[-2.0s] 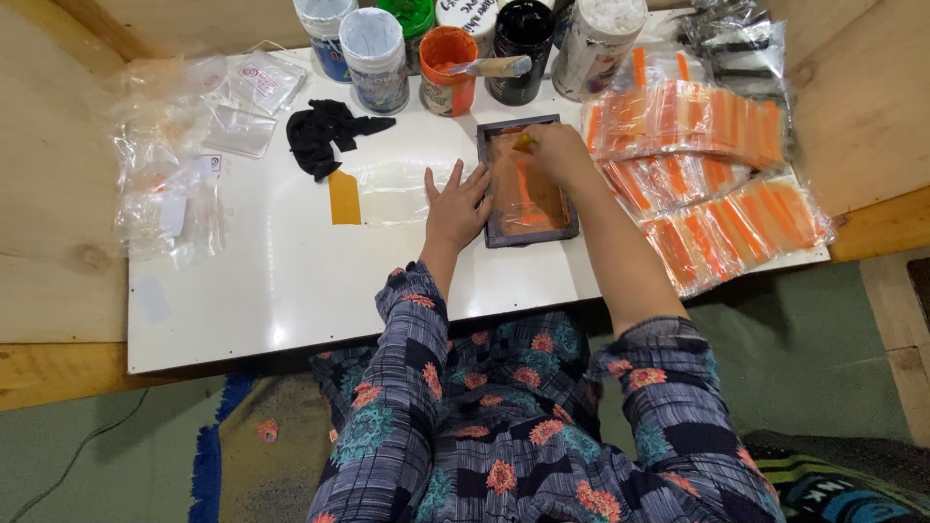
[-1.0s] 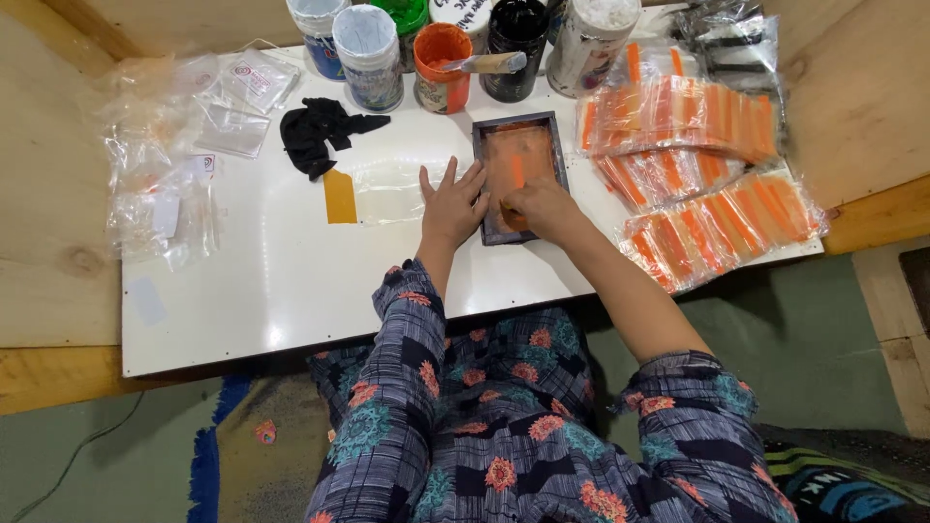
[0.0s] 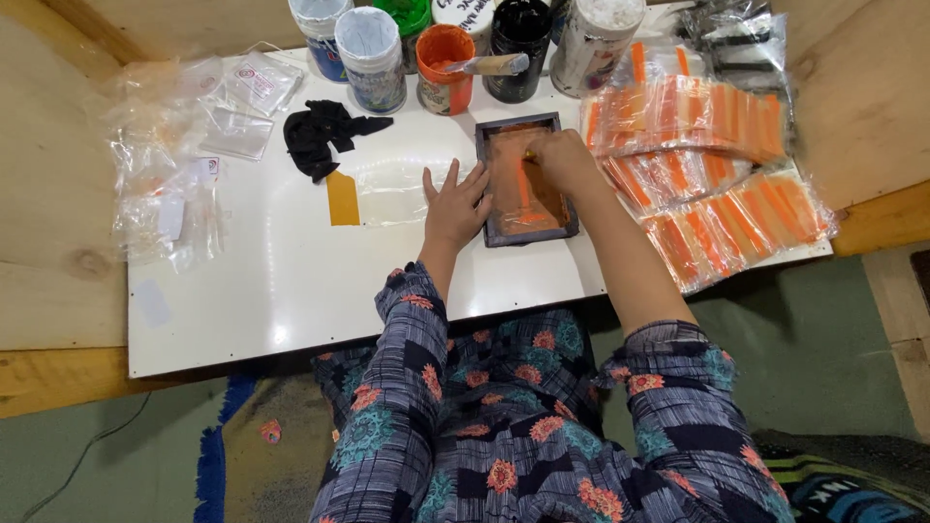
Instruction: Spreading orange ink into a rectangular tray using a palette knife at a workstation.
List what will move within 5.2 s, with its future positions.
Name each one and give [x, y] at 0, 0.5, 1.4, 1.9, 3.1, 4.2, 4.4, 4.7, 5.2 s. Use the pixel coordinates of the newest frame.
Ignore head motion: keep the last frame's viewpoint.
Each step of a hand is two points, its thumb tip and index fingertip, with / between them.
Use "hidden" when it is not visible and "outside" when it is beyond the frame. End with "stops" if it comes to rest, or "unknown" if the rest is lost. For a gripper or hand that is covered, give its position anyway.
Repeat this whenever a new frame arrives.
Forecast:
small yellow squeegee: [532, 154] [530, 209] [534, 221] [532, 218] [531, 220] [529, 226] stops
left hand: [488, 197]/[489, 173] [489, 199]/[488, 174] [489, 194]/[488, 172] [488, 196]/[488, 174] [488, 196]/[482, 173] [466, 189]/[470, 173] stops
right hand: [537, 155]/[537, 157] [537, 202]/[530, 201] [544, 215]/[539, 212] [543, 212]/[536, 208] [545, 215]/[535, 209] [536, 230]/[524, 224] [541, 228]/[528, 222] [526, 239]/[526, 225] [504, 249]/[507, 228]

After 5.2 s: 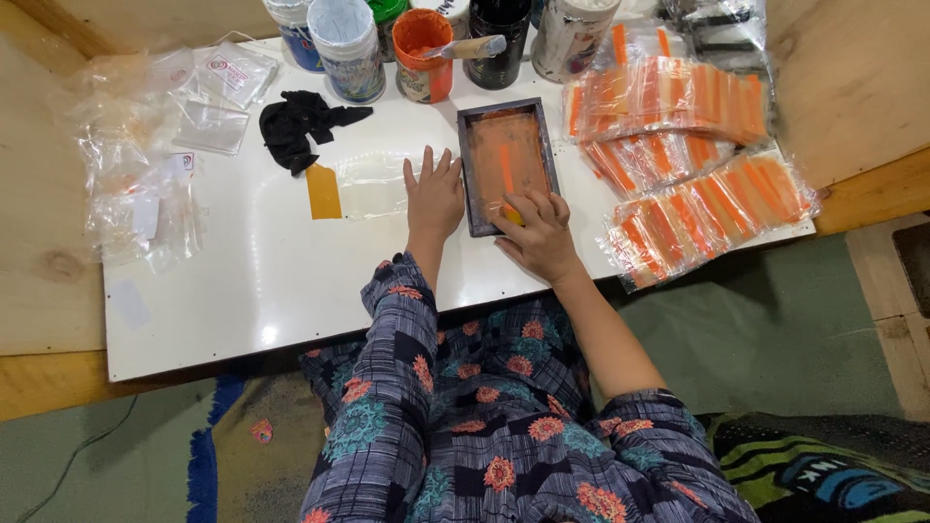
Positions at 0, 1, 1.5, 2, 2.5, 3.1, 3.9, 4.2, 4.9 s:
rectangular screen-printing frame with orange mesh: [507, 166] [508, 163] [508, 161] [522, 144] [538, 120] [466, 166] stops
small yellow squeegee: [510, 214] [513, 208] [515, 205] [535, 186] [505, 194] [471, 204] [474, 204] [471, 202] [468, 212]
left hand: [458, 180]/[461, 162] [460, 181]/[457, 161] [459, 181]/[456, 162] [455, 180]/[454, 159] [451, 176]/[452, 156] [420, 191]/[413, 177] [446, 227]/[437, 207] [437, 224]/[425, 205] [435, 233]/[418, 211]
right hand: [492, 238]/[494, 216] [498, 223]/[502, 213] [502, 222]/[505, 212] [526, 207]/[528, 196] [565, 169]/[565, 157] [458, 225]/[456, 212] [495, 195]/[501, 181] [509, 208]/[511, 199] [513, 222]/[509, 212]

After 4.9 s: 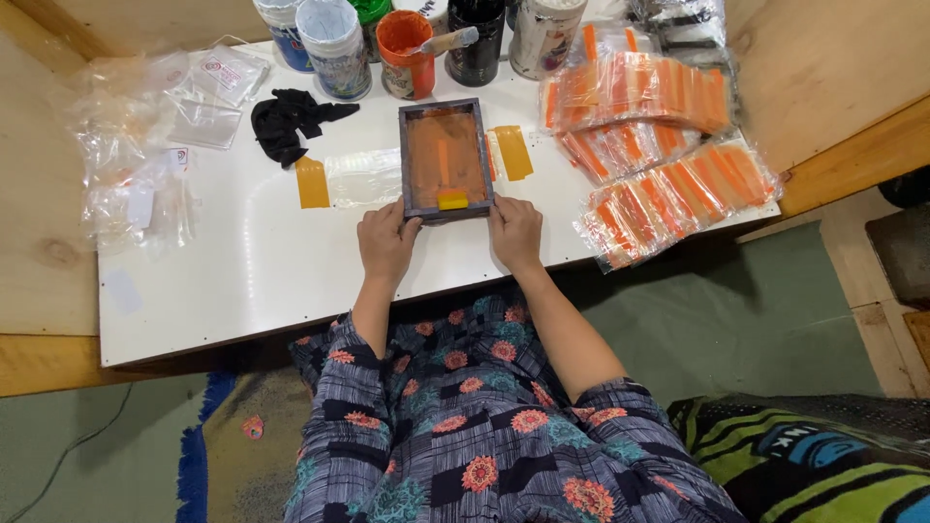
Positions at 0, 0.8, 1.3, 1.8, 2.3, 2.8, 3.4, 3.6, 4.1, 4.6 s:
left hand: [421, 219]/[404, 199] [416, 221]/[409, 199] [415, 221]/[409, 199] [414, 223]/[407, 199] [414, 225]/[408, 205] [407, 225]/[404, 210] [441, 233]/[438, 215] [444, 237]/[438, 221] [456, 246]/[444, 212] [468, 250]/[443, 214]
right hand: [494, 208]/[491, 198] [494, 207]/[493, 193] [494, 207]/[491, 196] [494, 206]/[491, 200] [493, 206]/[491, 199] [489, 209]/[496, 194] [458, 221]/[461, 207] [452, 220]/[453, 203] [462, 190]/[457, 182] [463, 192]/[463, 188]

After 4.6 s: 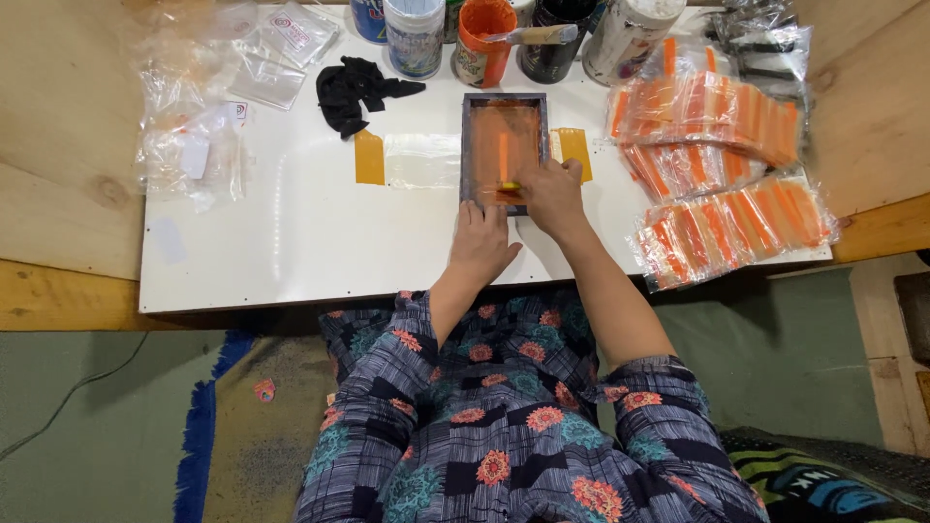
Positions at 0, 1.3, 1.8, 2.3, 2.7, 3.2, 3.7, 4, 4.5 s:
small yellow squeegee: [509, 187] [505, 160] [503, 139] [503, 131] [511, 149] [505, 137] [499, 152] [503, 179] [501, 156]
right hand: [522, 188]/[523, 184] [511, 153]/[507, 153] [508, 136]/[508, 138] [513, 127]/[509, 129] [526, 149]/[524, 149] [513, 137]/[516, 135] [510, 151]/[511, 149] [514, 173]/[511, 177] [512, 150]/[512, 154]

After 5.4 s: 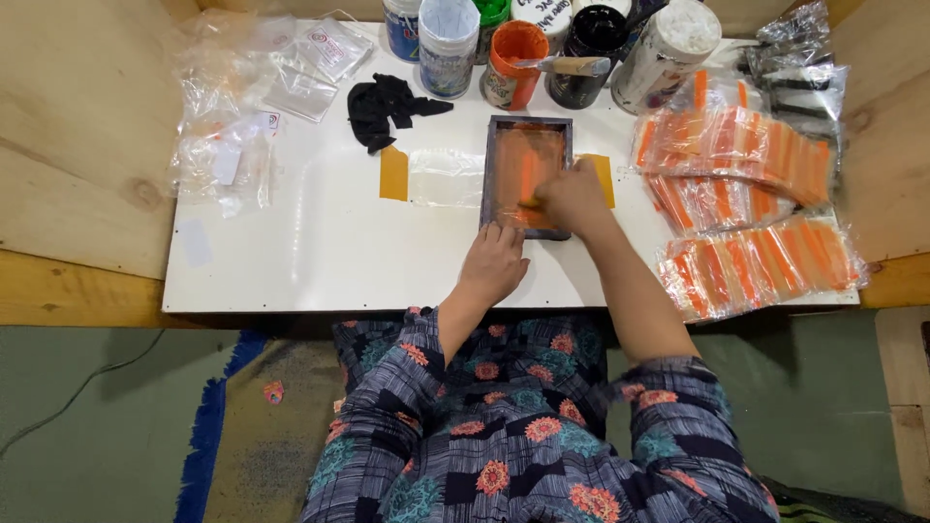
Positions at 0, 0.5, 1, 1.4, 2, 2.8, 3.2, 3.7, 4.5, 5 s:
small yellow squeegee: [530, 202] [525, 191] [530, 187] [532, 191] [533, 143] [526, 200] [530, 132] [522, 147] [525, 201] [533, 127]
right hand: [546, 197]/[544, 202] [536, 190]/[533, 192] [542, 184]/[543, 190] [544, 191]/[540, 193] [547, 144]/[546, 149] [541, 195]/[536, 201] [544, 133]/[541, 136] [534, 147]/[521, 144] [537, 199]/[525, 196] [546, 133]/[537, 125]

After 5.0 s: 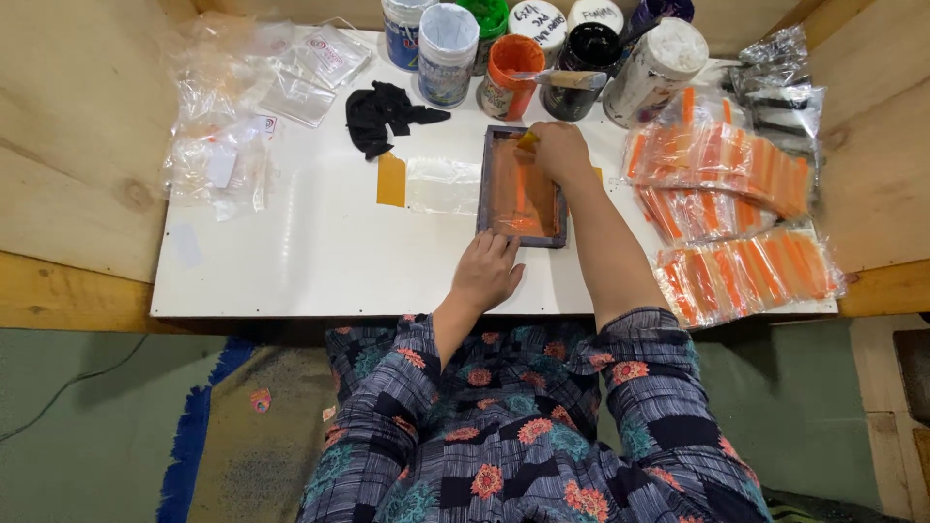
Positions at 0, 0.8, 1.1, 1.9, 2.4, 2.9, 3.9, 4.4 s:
small yellow squeegee: [526, 139] [525, 160] [526, 204] [521, 219] [533, 173] [518, 142] [515, 220] [544, 157]
right hand: [539, 145]/[530, 137] [534, 162]/[530, 161] [536, 208]/[536, 205] [534, 212]/[531, 217] [539, 177]/[534, 180] [532, 143]/[523, 143] [523, 216]/[515, 216] [548, 159]/[542, 152]

